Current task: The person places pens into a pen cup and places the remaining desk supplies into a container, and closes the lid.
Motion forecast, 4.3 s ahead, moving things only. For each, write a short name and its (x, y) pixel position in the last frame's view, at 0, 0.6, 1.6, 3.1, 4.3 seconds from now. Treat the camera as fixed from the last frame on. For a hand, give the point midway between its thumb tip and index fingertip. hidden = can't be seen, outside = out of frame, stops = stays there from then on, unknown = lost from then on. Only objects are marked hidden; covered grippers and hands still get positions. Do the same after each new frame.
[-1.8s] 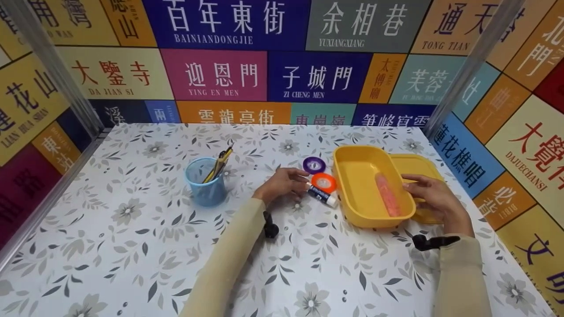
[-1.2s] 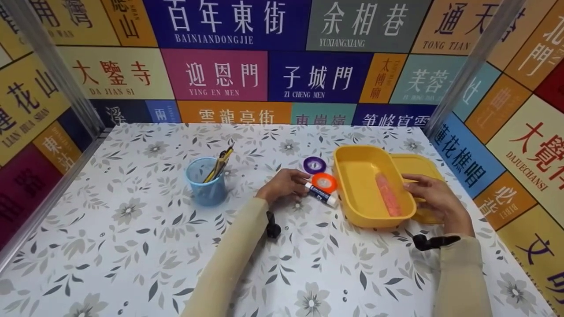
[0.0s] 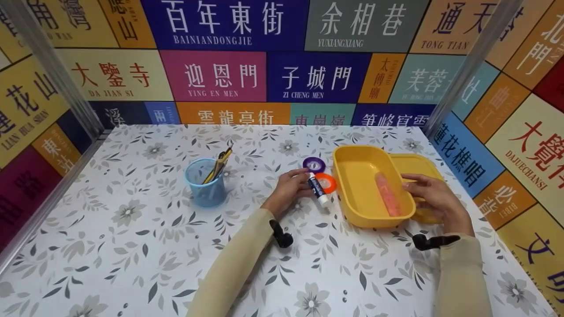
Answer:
dark blue and white glue stick: (318, 189) (308, 195) (325, 188) (369, 193) (381, 202)
left hand: (314, 169) (321, 174) (339, 167) (374, 168) (358, 160)

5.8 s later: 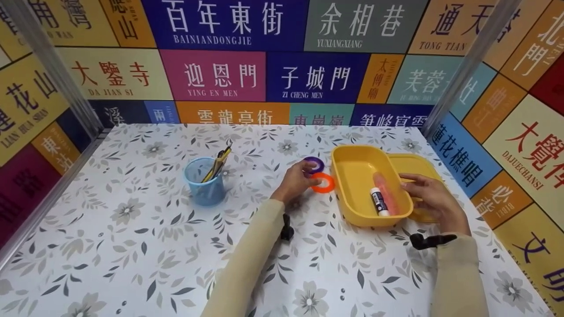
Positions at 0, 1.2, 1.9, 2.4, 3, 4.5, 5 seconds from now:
orange tape roll: (323, 183) (322, 183) (323, 183) (323, 184) (323, 184) (336, 165) (347, 170)
left hand: (323, 170) (325, 177) (327, 178) (327, 178) (326, 177) (340, 159) (352, 163)

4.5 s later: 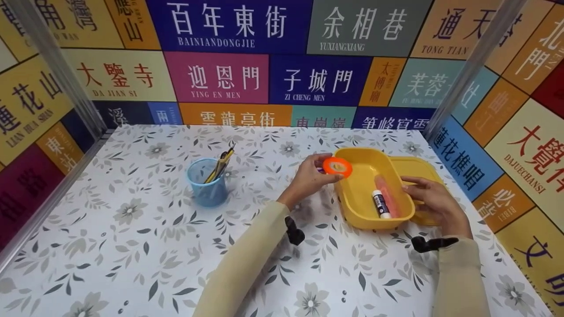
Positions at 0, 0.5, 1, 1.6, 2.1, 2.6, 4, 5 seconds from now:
orange tape roll: (337, 167) (349, 172) (358, 177) (366, 187) (369, 202) (358, 205) stops
left hand: (342, 161) (354, 166) (363, 170) (370, 180) (375, 184) (365, 169) (331, 152) (320, 156)

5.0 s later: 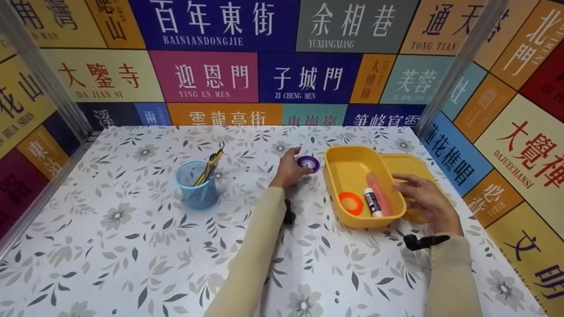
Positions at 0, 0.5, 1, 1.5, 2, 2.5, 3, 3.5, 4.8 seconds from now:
purple tape roll: (308, 164) (308, 164) (308, 164) (309, 164) (310, 165) (309, 166) (299, 162) (300, 159) (323, 152)
left hand: (312, 155) (313, 160) (311, 159) (311, 158) (314, 159) (313, 159) (305, 154) (306, 152) (327, 143)

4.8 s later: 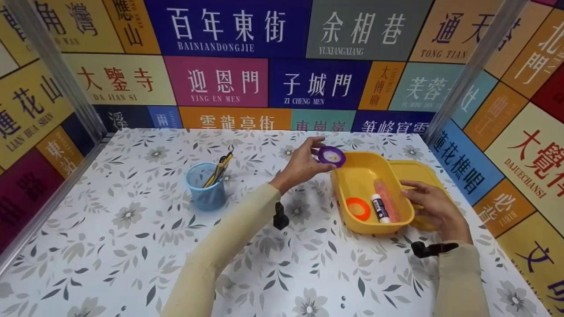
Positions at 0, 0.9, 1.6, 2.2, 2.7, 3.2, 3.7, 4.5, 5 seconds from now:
purple tape roll: (331, 157) (355, 161) (358, 173) (351, 187) stops
left hand: (335, 148) (359, 152) (364, 165) (360, 159) (347, 155) (342, 169) (346, 182) (348, 187) (348, 187)

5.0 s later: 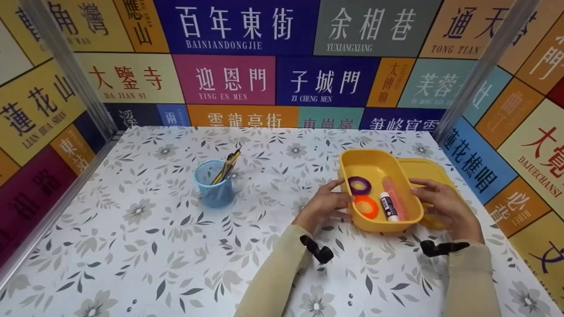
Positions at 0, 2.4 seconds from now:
right hand: (414, 179) (471, 201)

